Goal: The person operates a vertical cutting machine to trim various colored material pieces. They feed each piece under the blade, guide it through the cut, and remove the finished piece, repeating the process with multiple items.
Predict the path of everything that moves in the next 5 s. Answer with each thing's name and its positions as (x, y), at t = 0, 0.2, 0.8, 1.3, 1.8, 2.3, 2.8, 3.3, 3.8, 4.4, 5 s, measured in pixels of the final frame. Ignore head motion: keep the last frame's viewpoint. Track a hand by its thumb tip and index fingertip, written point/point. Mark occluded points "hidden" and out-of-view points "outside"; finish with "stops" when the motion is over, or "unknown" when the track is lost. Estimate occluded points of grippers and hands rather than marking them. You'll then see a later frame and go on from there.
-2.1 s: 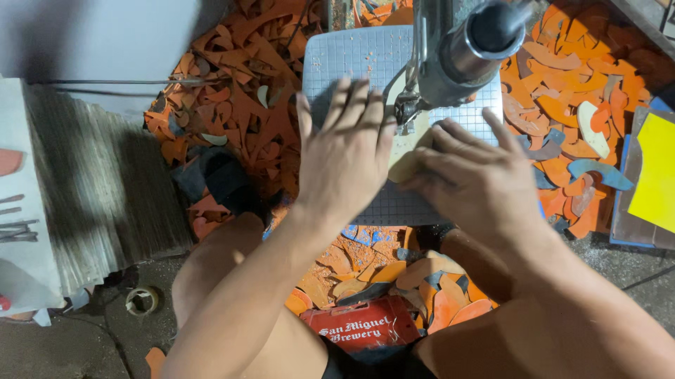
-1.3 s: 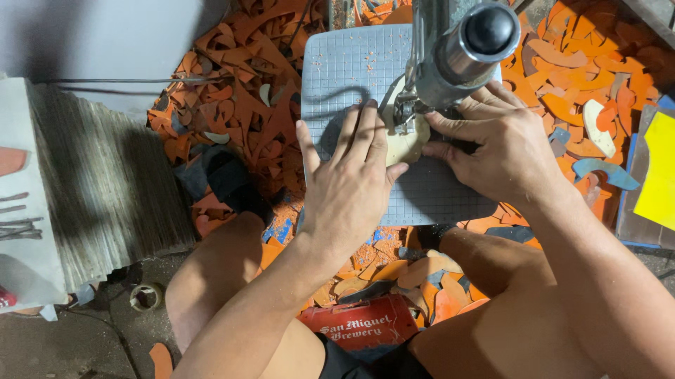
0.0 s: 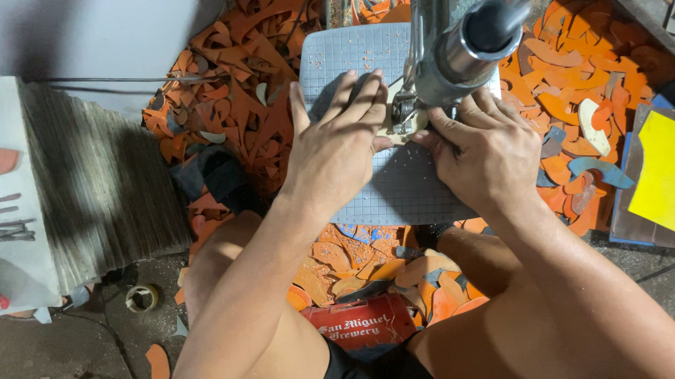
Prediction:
cream curved rubber piece: (403, 105) (401, 100) (401, 88) (396, 86) (401, 45) (380, 58) (588, 49) hidden hidden (631, 44) (631, 44)
orange rubber piece: hidden hidden hidden hidden hidden hidden hidden hidden (331, 266) (496, 219) (386, 167)
left hand: (381, 134)/(381, 97) (382, 133)/(382, 94) (388, 128)/(386, 84) (383, 116)/(393, 80) (364, 79)/(395, 57) (325, 84)/(351, 86) (271, 93)/(267, 89) (336, 244)/(324, 252) (336, 255)/(331, 247) (468, 251)/(472, 218) (367, 203)/(364, 168)
right hand: (420, 134)/(433, 113) (421, 131)/(435, 117) (424, 126)/(439, 114) (423, 120)/(438, 110) (442, 122)/(438, 100) (513, 96)/(540, 62) (525, 82)/(521, 62) unknown

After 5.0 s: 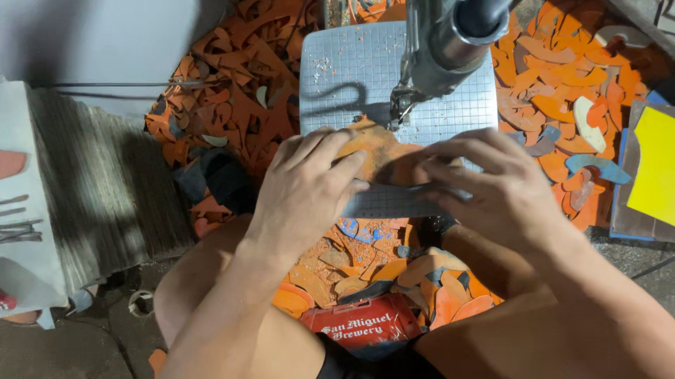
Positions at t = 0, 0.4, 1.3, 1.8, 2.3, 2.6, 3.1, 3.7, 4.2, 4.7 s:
orange rubber piece: (382, 154) (388, 151) (422, 154) (418, 143) (411, 142) (409, 141) (406, 139) (407, 133) stops
left hand: (364, 190)/(360, 156) (366, 172)/(361, 130) (382, 206)/(380, 173) (379, 178)/(375, 149) (378, 170)/(374, 141) (375, 168)/(373, 141) (367, 154)/(370, 140) (354, 124)/(364, 110) (358, 104)/(360, 92) (385, 158)/(362, 123)
right hand: (433, 197)/(422, 168) (449, 185)/(440, 165) (427, 217)/(414, 198) (472, 165)/(451, 131) (472, 153)/(449, 119) (471, 153)/(449, 120) (451, 162)/(448, 126) (416, 165)/(435, 135) (399, 160)/(429, 145) (460, 174)/(450, 138)

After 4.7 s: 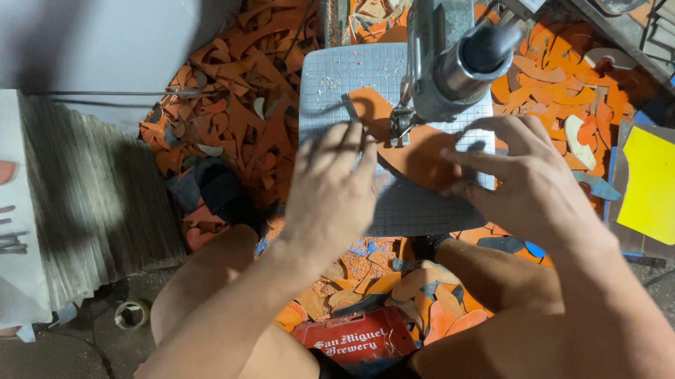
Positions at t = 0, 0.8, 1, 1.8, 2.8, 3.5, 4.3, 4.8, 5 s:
orange rubber piece: (407, 149) (408, 149) (409, 149) (406, 151) (403, 148) (404, 142) (403, 132) (400, 119) (399, 112)
left hand: (386, 175)/(363, 140) (395, 166)/(368, 113) (387, 157)/(372, 107) (384, 135)/(393, 94) (411, 184)/(372, 143) (395, 168)/(373, 125) (391, 153)/(375, 116) (391, 144)/(384, 101) (388, 138)/(387, 99)
right hand: (459, 192)/(450, 158) (429, 208)/(430, 173) (413, 206)/(423, 173) (382, 192)/(405, 163) (441, 170)/(431, 138) (450, 153)/(439, 128) (441, 141)/(451, 125) (446, 141)/(449, 129) (444, 141)/(447, 130)

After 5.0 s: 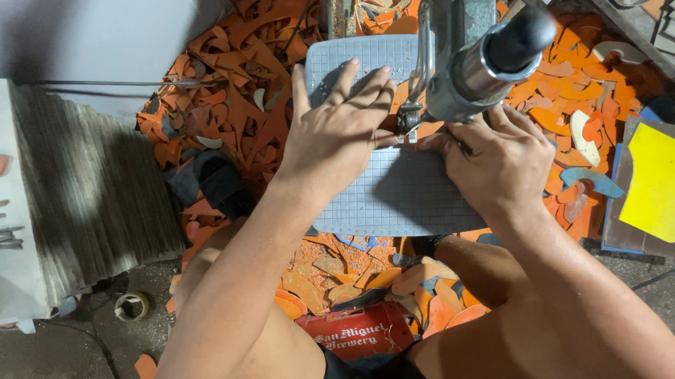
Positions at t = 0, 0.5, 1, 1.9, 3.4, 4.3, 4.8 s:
orange rubber piece: (403, 107) (401, 98) (399, 55) hidden hidden hidden hidden
blue rubber piece: hidden hidden hidden hidden (415, 184) (390, 160) (390, 157)
left hand: (391, 133)/(390, 93) (386, 122)/(393, 81) (376, 71)/(367, 34) (343, 230)/(339, 228) (373, 225)/(366, 185) (354, 167)/(364, 145) (352, 165)/(362, 143)
right hand: (448, 138)/(452, 126) (446, 133)/(450, 125) (486, 106)/(482, 85) (581, 143)/(596, 150) (506, 181)/(512, 143) (435, 198)/(433, 174) (427, 196)/(429, 172)

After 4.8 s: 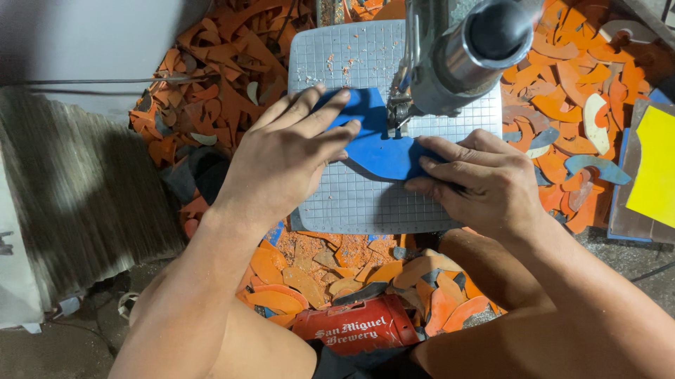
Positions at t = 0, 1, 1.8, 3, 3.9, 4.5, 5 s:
blue rubber piece: (384, 147) (397, 145) (395, 139) (401, 139) (393, 141) (393, 125) (390, 112)
left hand: (343, 156)/(353, 134) (370, 173)/(364, 143) (382, 169)/(372, 142) (370, 192)/(385, 157) (392, 195)/(371, 147) (412, 188)/(379, 146) (421, 182)/(383, 144)
right hand: (424, 187)/(424, 162) (463, 153)/(470, 128) (457, 119)/(463, 102) (429, 170)/(436, 135) (427, 135)/(427, 108) (426, 119)/(429, 101) (423, 114)/(429, 103)

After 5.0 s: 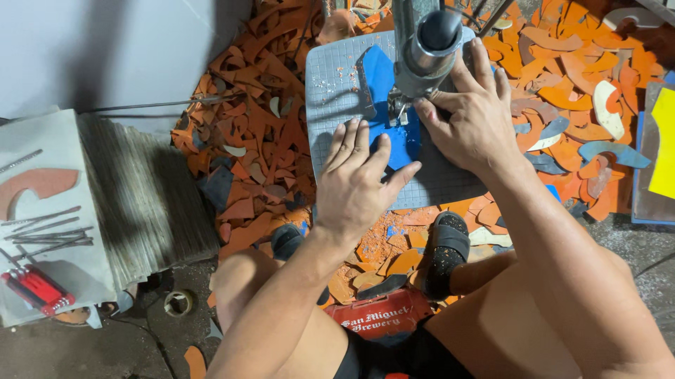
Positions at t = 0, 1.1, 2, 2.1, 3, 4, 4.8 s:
blue rubber piece: (388, 111) (381, 104) (379, 103) (378, 103) (370, 94) (363, 86) (356, 61)
left hand: (417, 166)/(383, 136) (375, 151)/(372, 138) (378, 148)/(371, 138) (378, 148)/(370, 137) (374, 138)/(367, 136) (381, 133)/(364, 128) (367, 111)/(365, 108)
right hand: (418, 111)/(424, 102) (405, 163)/(419, 140) (411, 156)/(425, 125) (413, 153)/(427, 126) (413, 138)/(433, 134) (409, 128)/(435, 119) (429, 106)/(420, 91)

